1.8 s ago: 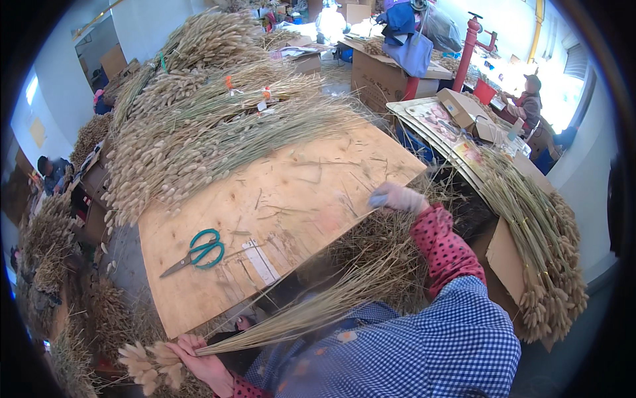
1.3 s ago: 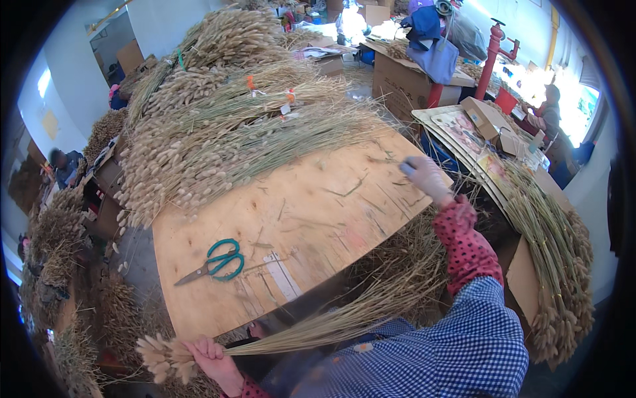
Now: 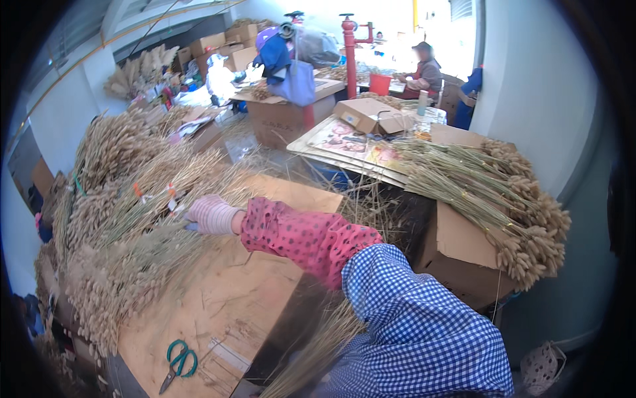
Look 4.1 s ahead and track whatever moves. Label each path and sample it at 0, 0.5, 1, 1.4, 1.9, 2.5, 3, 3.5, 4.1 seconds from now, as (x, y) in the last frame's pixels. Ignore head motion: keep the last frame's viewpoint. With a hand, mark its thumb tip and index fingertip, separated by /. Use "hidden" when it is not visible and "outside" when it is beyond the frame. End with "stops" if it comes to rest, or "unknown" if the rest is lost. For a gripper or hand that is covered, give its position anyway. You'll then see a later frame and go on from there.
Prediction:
bunch of dried bunny tail grass: (293, 376) (297, 382) outside outside outside outside outside outside outside
right hand: (192, 229)/(196, 222) (200, 251)/(199, 244) (216, 306)/(210, 298) (181, 248)/(180, 246) (195, 264)/(194, 261) (189, 311)/(189, 306) (157, 306)/(157, 301) (176, 366)/(170, 366) (225, 360)/(219, 356)

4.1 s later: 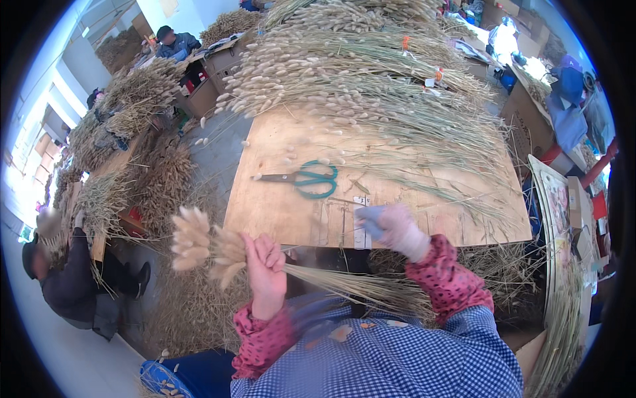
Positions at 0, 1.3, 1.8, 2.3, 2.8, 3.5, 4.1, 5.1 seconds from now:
bunch of dried bunny tail grass: (298, 273) (286, 264) (294, 257) (257, 300) (241, 323) (301, 262) (307, 242) (260, 291)
left hand: (242, 233)/(258, 259) (234, 230)/(247, 248) (250, 218)/(260, 222) (192, 277)/(198, 274) (159, 313)/(168, 326) (256, 220)/(264, 233) (269, 199)/(276, 209) (192, 265)/(194, 260)
right hand: (362, 225)/(359, 216) (326, 134)/(328, 132) (292, 215)/(292, 210) (393, 149)/(390, 145) (432, 121)/(433, 118) (338, 167)/(342, 163) (313, 202)/(310, 200) (374, 172)/(375, 168)

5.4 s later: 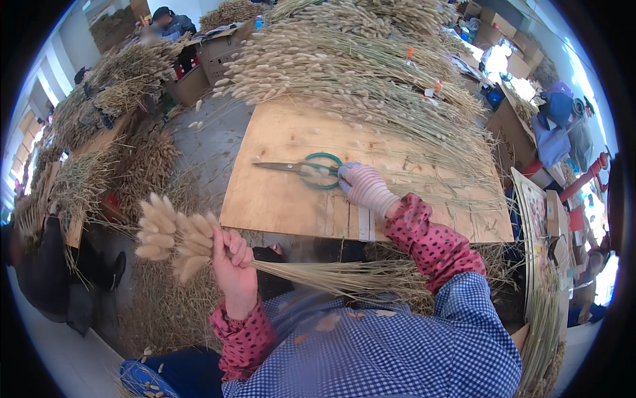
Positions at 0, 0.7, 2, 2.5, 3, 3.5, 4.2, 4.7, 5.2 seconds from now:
bunch of dried bunny tail grass: (273, 269) (301, 225) (253, 253) (264, 245) (309, 219) (294, 241) (293, 261) (287, 260) (281, 256)
left hand: (212, 229)/(224, 241) (282, 177)/(289, 171) (176, 224)/(177, 218) (205, 203)/(212, 195) (290, 173)/(293, 160) (234, 188)/(249, 188) (230, 220)/(246, 221) (233, 222)/(251, 221) (235, 220)/(251, 211)
right hand: (339, 182)/(343, 176) (328, 178)/(329, 180) (419, 160)/(422, 161) (400, 145)/(398, 153) (317, 162)/(320, 171) (316, 183)/(322, 181) (458, 216)/(461, 215) (333, 160)/(335, 157) (300, 154)/(302, 152)

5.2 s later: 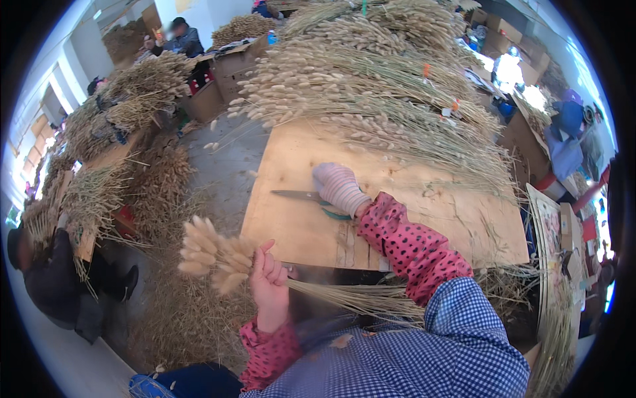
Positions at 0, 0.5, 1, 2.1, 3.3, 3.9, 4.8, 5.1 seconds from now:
bunch of dried bunny tail grass: (300, 287) (309, 291) (313, 293) (323, 293) (325, 297) (320, 291) stops
left hand: (254, 250)/(270, 241) (262, 250)/(279, 245) (265, 251)/(281, 245) (278, 247)/(294, 243) (277, 253)/(295, 248) (276, 250)/(295, 246) (289, 245)/(295, 233) (276, 249)/(287, 251)
right hand: (319, 181)/(320, 178) (365, 183)/(367, 179) (393, 175)/(394, 169) (434, 152)/(434, 148) (402, 203)/(399, 199) (342, 193)/(343, 188) (306, 254)/(310, 250) (346, 246)/(348, 244)

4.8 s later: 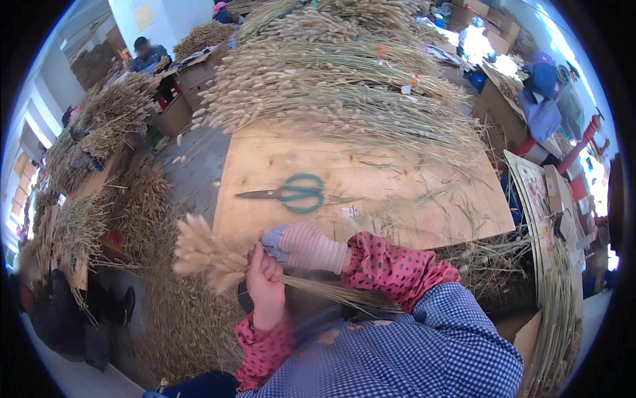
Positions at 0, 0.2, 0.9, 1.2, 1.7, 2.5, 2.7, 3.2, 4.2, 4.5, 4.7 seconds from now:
bunch of dried bunny tail grass: (294, 283) (292, 286) (252, 299) (267, 295) (287, 297) (291, 295) (290, 296) (291, 296) (289, 285) (289, 286) (281, 292)
left hand: (254, 245)/(259, 232) (242, 250)/(253, 251) (183, 280)/(189, 281) (204, 270)/(211, 267) (225, 263)/(237, 264) (234, 261)/(248, 262) (236, 262)/(250, 263) (238, 262)/(253, 263) (250, 252)/(255, 239) (247, 255)/(253, 241) (234, 261)/(247, 250)
right hand: (272, 251)/(275, 247) (311, 239)/(313, 236) (447, 199)/(450, 202) (428, 197)/(431, 195) (401, 194)/(403, 178) (451, 211)/(455, 206) (366, 207)/(368, 197) (344, 178)/(339, 169) (361, 216)/(359, 215) (366, 235)/(363, 233) (392, 208)/(391, 205)

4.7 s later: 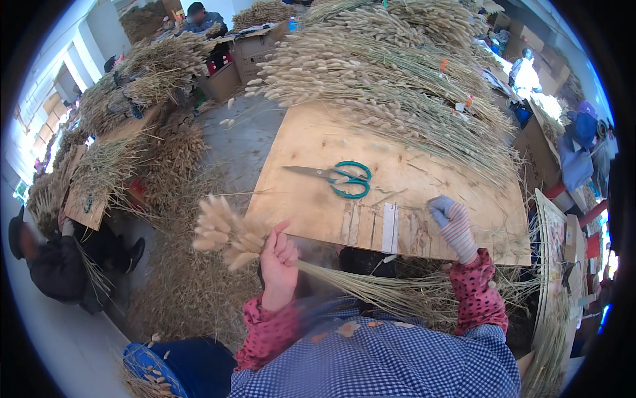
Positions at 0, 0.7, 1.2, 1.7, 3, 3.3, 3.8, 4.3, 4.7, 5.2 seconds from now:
bunch of dried bunny tail grass: (310, 270) (304, 277) (300, 278) (303, 267) (325, 268) (335, 271) (342, 276) (334, 278) (322, 277) (319, 277)
left hand: (270, 229)/(286, 221) (264, 242)/(277, 239) (267, 245)/(279, 241) (282, 231)/(290, 222) (248, 214)/(258, 238) (255, 209)/(260, 234) (262, 215)/(272, 237) (263, 222)/(286, 232) (257, 229)/(276, 238) (258, 229)/(276, 238)
right hand: (431, 214)/(430, 210) (488, 207)/(489, 197) (291, 196)/(298, 190) (308, 225)/(303, 219) (472, 268)/(469, 265) (508, 294)/(512, 295) (488, 288)/(483, 294) (426, 259)/(423, 258) (438, 195)/(437, 184) (435, 274)/(443, 252)

